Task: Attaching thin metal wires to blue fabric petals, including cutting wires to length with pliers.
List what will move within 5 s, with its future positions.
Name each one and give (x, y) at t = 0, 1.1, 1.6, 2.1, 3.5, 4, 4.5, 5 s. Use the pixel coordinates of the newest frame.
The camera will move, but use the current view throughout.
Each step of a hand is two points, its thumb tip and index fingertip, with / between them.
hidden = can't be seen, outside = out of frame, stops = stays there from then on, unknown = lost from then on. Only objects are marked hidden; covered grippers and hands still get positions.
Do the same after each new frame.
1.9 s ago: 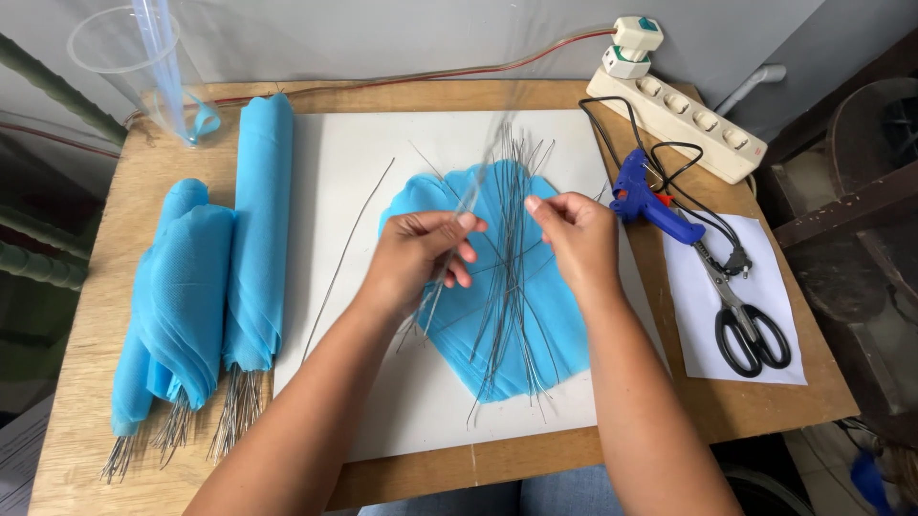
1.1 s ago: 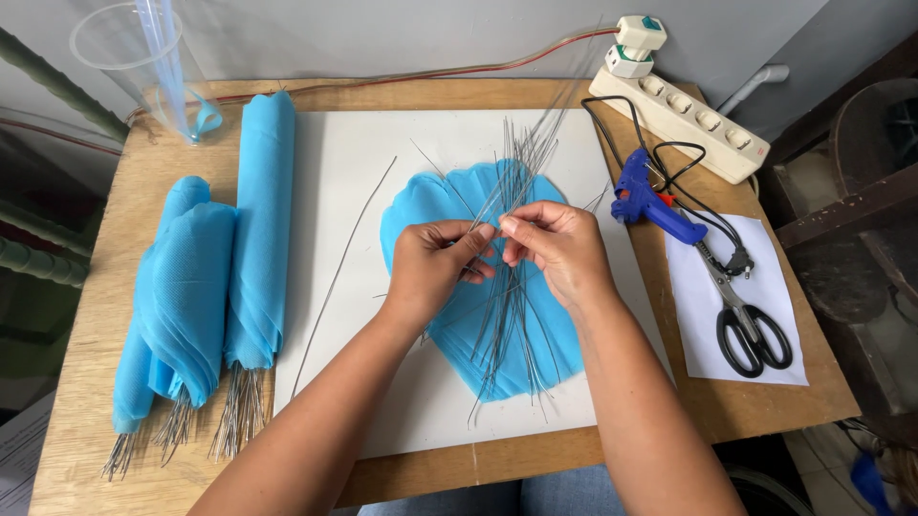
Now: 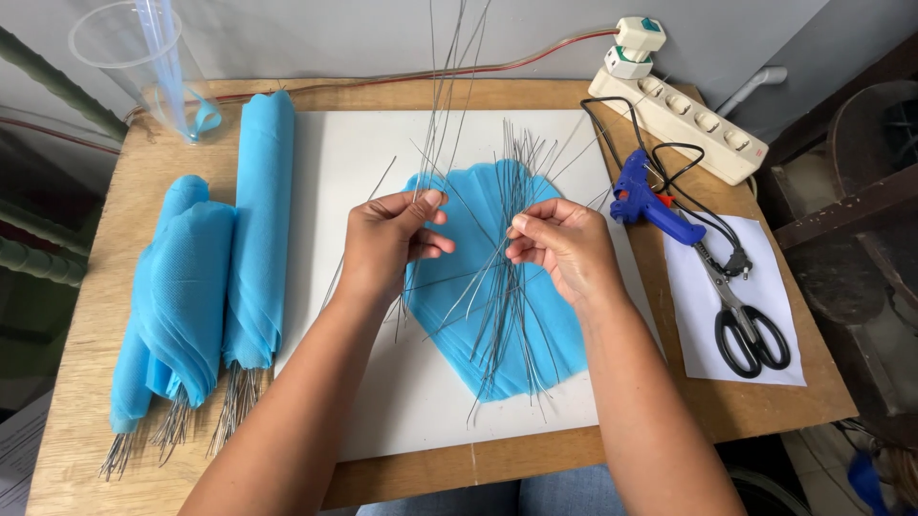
small bunch of thin cut wires: (426, 179) (478, 223) (477, 218) (470, 211) hidden hidden hidden hidden
single thin cut wire: (351, 236) (351, 236) (351, 236) (351, 236) (343, 335) outside (413, 515) outside
left hand: (439, 191)/(444, 198) (480, 220)/(487, 228) (490, 226)/(494, 231) (472, 213)/(490, 226) (327, 392)/(300, 366) outside outside outside
right hand: (514, 221)/(522, 220) (525, 206)/(521, 213) (524, 200)/(538, 215) (539, 205)/(542, 208) outside outside outside outside

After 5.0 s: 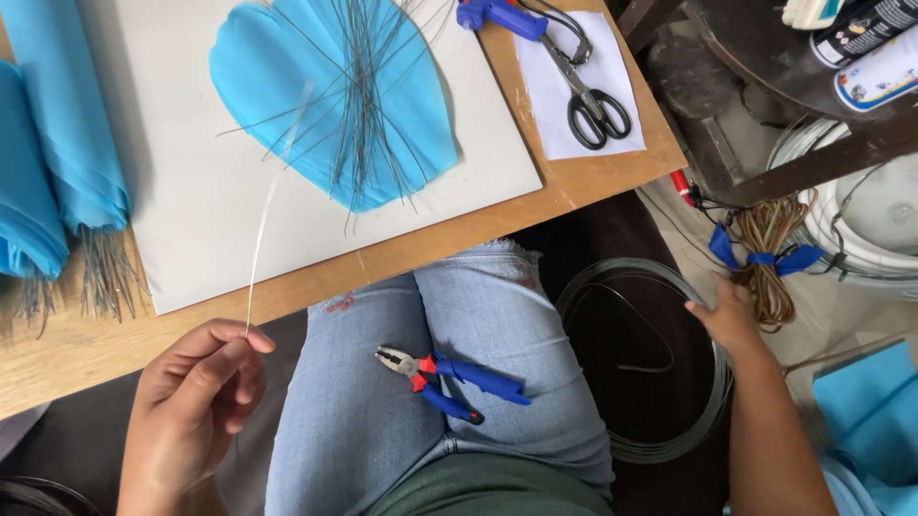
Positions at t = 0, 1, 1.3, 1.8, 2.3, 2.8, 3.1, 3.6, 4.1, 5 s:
single thin cut wire: (254, 280) (47, 152) (216, 215) (189, 231) (230, 218) (243, 234) (281, 249) (217, 254) (288, 259) (237, 263)
long silver wire strand from a coil: (645, 358) (537, 324) (508, 303) (499, 319) (491, 315) (452, 311) (454, 307) (423, 317) (441, 307) (434, 323)
left hand: (236, 342)/(267, 350) (307, 204)/(339, 211) (349, 227)/(364, 203) (343, 245)/(359, 269) (361, 244)/(374, 258) (335, 216)/(346, 230) (363, 236)/(364, 239) (288, 202)/(287, 200) (370, 246)/(370, 243) (306, 227)/(307, 210)
right hand: (690, 302)/(715, 272) (454, 322)/(423, 293) (438, 304)/(415, 263) (428, 323)/(413, 296) (429, 317)/(413, 280) (425, 320)/(400, 286) (423, 307)/(405, 278) (416, 327)/(399, 340) (431, 315)/(407, 316) (445, 343)/(417, 329)

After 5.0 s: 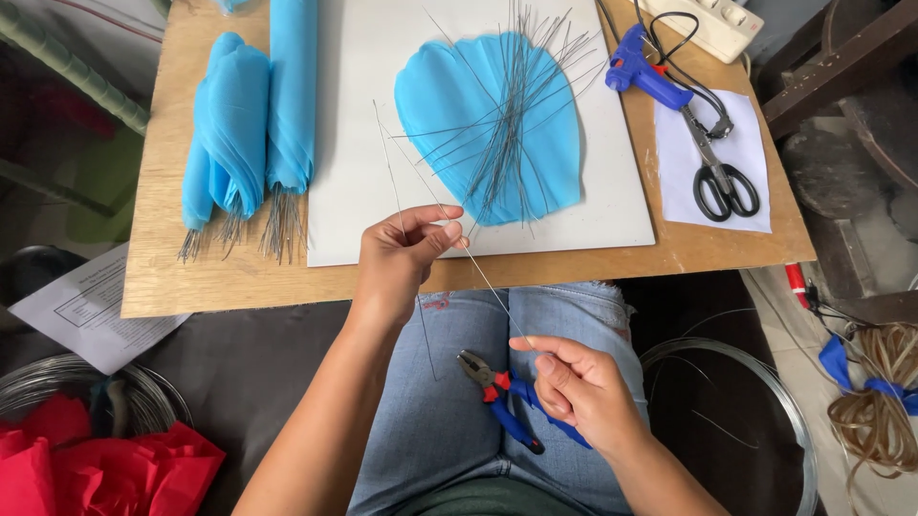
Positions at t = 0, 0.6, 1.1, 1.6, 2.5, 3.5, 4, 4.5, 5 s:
single thin cut wire: (404, 239) (451, 240) (435, 242) (477, 252) (454, 231) (437, 256) (474, 270) (492, 291) (507, 299)
long silver wire strand from a coil: (528, 341) (545, 341) (549, 353) (556, 349) (547, 350) (539, 298) (518, 335) (523, 350) (527, 350)
left hand: (456, 226)/(459, 212) (500, 258)/(502, 251) (485, 245)/(485, 242) (526, 288)/(527, 274) (492, 237)/(494, 249) (451, 211)/(488, 204) (483, 234)/(523, 225) (481, 240)/(494, 224) (504, 260)/(509, 273)
right hand: (539, 361)/(514, 342) (554, 358)/(531, 333) (558, 367)/(531, 345) (551, 345)/(527, 316) (538, 342)/(525, 289) (544, 302)/(528, 288) (515, 336)/(508, 336) (525, 359)/(526, 358) (531, 359)/(527, 359)

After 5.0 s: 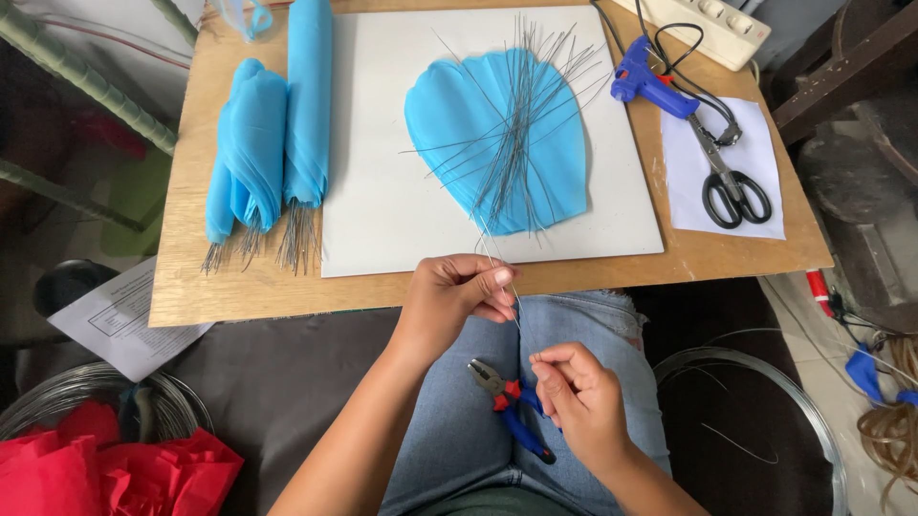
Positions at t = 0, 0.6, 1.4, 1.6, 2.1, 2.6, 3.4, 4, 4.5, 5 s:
long silver wire strand from a coil: (534, 358) (542, 355) (542, 353) (542, 357) (544, 347) (544, 334) (535, 350) (533, 357) stops
left hand: (509, 270)/(515, 282) (511, 274)/(518, 289) (493, 252)/(508, 257) (473, 211)/(480, 202) (491, 239)/(491, 240) (522, 265)/(518, 263) (499, 250)/(505, 241) (498, 252)/(499, 241) stops
right hand: (539, 368)/(535, 368) (544, 357)/(541, 365) (545, 354)/(539, 366) (543, 362)/(539, 366) (546, 350)/(539, 352) (544, 331)/(537, 332) (535, 361)/(531, 359) (534, 366)/(532, 366) stops

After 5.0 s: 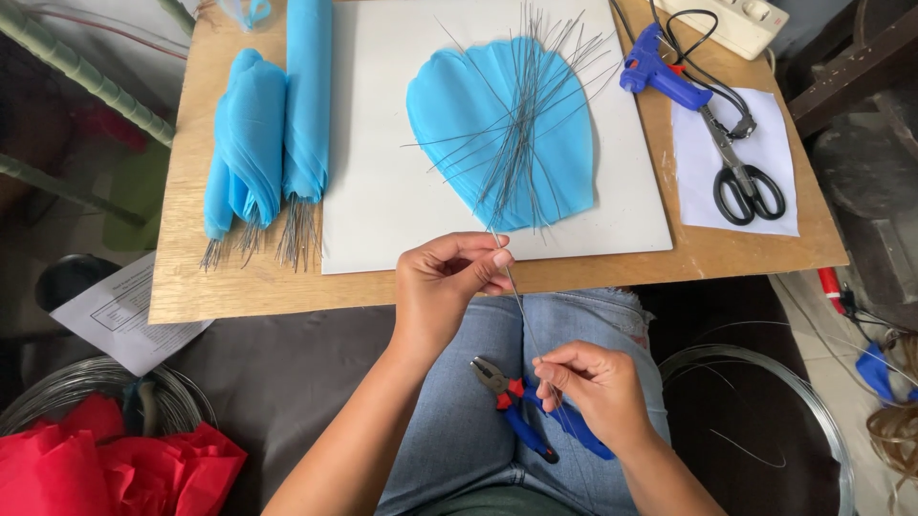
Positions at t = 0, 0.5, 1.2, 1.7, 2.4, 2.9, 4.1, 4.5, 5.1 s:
single thin cut wire: (519, 305) (521, 308) (525, 311) (526, 309) (544, 310) (542, 310) (503, 296) (464, 272) (418, 244)
long silver wire strand from a coil: (538, 363) (535, 348) (535, 327) (533, 330) (545, 321) (543, 317) (532, 336) (522, 334) (530, 348)
left hand: (504, 257)/(505, 244) (501, 256)/(502, 248) (508, 257)/(505, 251) (515, 260)/(512, 253) (536, 297)/(529, 280) (553, 359)/(549, 349) (520, 308)/(519, 305) (478, 285)/(481, 287) (509, 317)/(503, 315)
right hand: (539, 369)/(534, 371) (537, 369)/(532, 354) (529, 337)/(530, 316) (528, 345)/(529, 323) (537, 334)/(540, 319) (534, 305)/(538, 288) (535, 359)/(534, 346) (549, 380)/(547, 370) (560, 390)/(557, 386)

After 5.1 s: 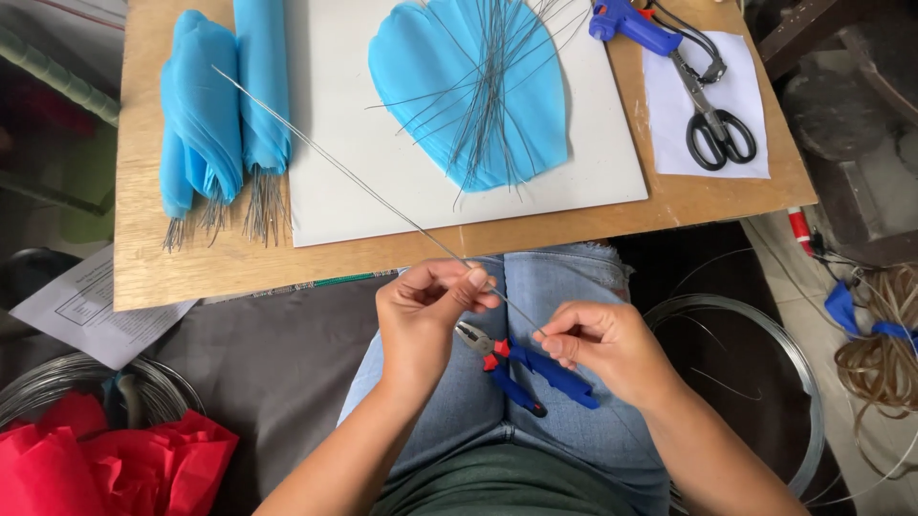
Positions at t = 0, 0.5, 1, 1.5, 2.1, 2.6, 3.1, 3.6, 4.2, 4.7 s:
single thin cut wire: (387, 205) (347, 352) (367, 358) (412, 320) (447, 299) (441, 305) (429, 342) (436, 346) (436, 368) (445, 376)
long silver wire strand from a coil: (509, 304) (525, 343) (523, 288) (534, 262) (566, 251) (546, 248) (530, 268) (542, 266) (568, 245) (579, 258)
blue and red pliers: (514, 364) (514, 364) (514, 364) (514, 364) (514, 364) (507, 361) (533, 350) (559, 329) (558, 287) (578, 297)
left hand: (486, 272)/(479, 271) (527, 381)/(520, 341) (495, 296)/(509, 299) (492, 280)/(512, 282) (480, 280)/(499, 279) (484, 272)/(504, 275) (470, 295)/(493, 294) (478, 301)/(501, 297) (507, 284)/(527, 278) (530, 289)/(554, 288)
right hand: (542, 343)/(538, 340) (536, 348)/(542, 351) (544, 291)/(549, 295) (549, 255)/(539, 262) (709, 43)/(714, 42) (529, 405)/(527, 358) (552, 387)/(539, 364) (567, 341)/(557, 362) (569, 301)/(553, 312) (586, 314)/(568, 299)

